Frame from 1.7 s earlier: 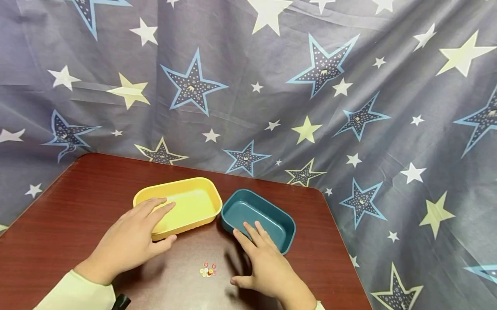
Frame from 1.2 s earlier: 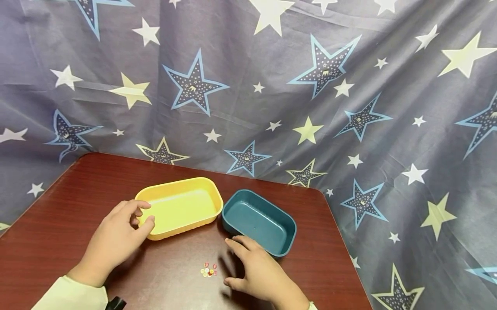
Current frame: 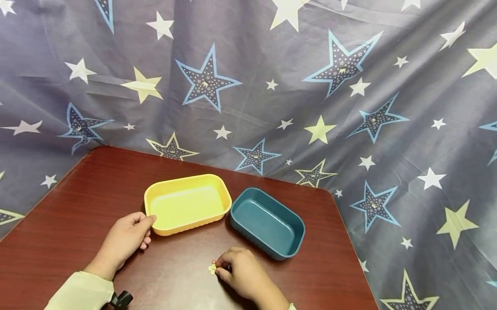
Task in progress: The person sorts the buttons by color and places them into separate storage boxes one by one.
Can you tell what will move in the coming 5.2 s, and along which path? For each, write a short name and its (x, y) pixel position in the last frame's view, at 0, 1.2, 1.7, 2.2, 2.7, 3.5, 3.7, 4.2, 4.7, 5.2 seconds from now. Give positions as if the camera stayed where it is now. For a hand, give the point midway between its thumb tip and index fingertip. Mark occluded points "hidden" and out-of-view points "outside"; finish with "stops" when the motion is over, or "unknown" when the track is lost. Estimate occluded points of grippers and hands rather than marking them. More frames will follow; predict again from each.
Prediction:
small red button: hidden (219, 255) (221, 207) (222, 187) (216, 200) stops
right hand: (212, 268) (215, 251) (218, 205) (219, 186) (217, 190) (215, 245) (213, 262) (210, 266) stops

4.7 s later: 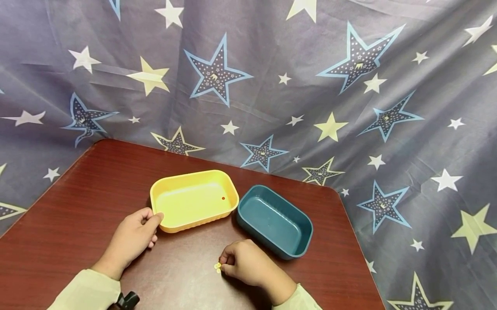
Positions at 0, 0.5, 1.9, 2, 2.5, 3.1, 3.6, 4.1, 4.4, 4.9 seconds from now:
small yellow button: hidden hidden (239, 237) (245, 227) (262, 204) (253, 212) stops
right hand: (218, 265) (219, 266) (237, 236) (242, 227) (257, 203) (258, 206) (243, 242) (227, 270) stops

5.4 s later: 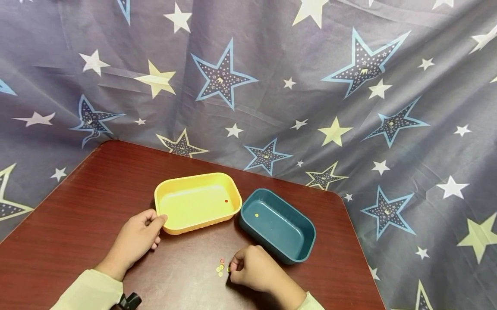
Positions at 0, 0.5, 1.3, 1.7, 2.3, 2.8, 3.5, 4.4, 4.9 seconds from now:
small red button: (231, 271) (234, 254) (230, 198) (223, 195) (219, 204) stops
small yellow button: (229, 269) (229, 269) (229, 269) (229, 269) (229, 269) (229, 269) hidden (228, 264) (252, 223)
right hand: (230, 274) (231, 252) (226, 196) (221, 194) (228, 208) (229, 259) (225, 271) (228, 264) (248, 222)

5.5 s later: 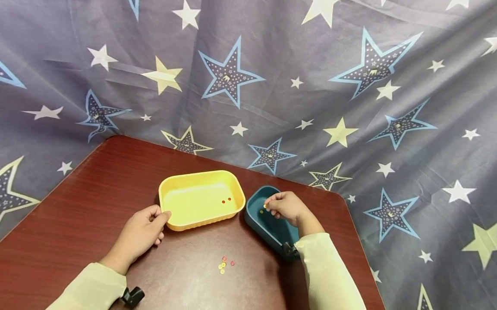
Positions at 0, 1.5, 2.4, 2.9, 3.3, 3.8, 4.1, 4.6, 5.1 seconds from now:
small red button: (232, 263) (232, 263) (232, 263) (231, 253) (236, 225) (236, 194) (230, 188) (226, 189) (231, 206)
right hand: (261, 206) (230, 261) (232, 265) (229, 252) (233, 225) (232, 194) (227, 186) (222, 188) (223, 189)

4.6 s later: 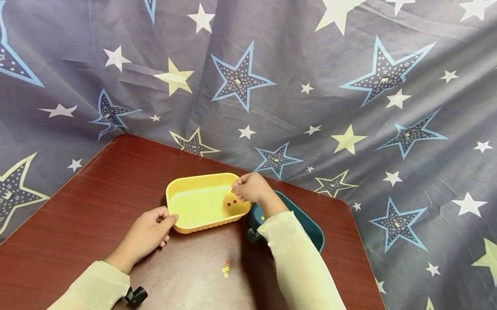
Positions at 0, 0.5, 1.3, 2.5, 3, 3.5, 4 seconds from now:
small red button: (232, 191) (238, 209) stops
right hand: (228, 190) (229, 192) (233, 227) (222, 272) (221, 275) (221, 279) (225, 272)

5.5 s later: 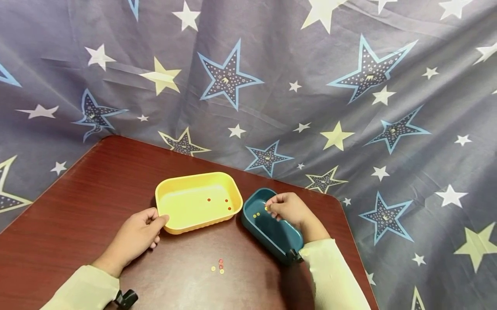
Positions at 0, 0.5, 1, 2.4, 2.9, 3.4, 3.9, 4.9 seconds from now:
small red button: (221, 261) (221, 261) (221, 261) (221, 261) (221, 261) (221, 260) (221, 260) (229, 226)
right hand: (262, 207) (260, 205) (262, 205) (221, 256) (218, 259) (218, 260) (219, 262) (226, 227)

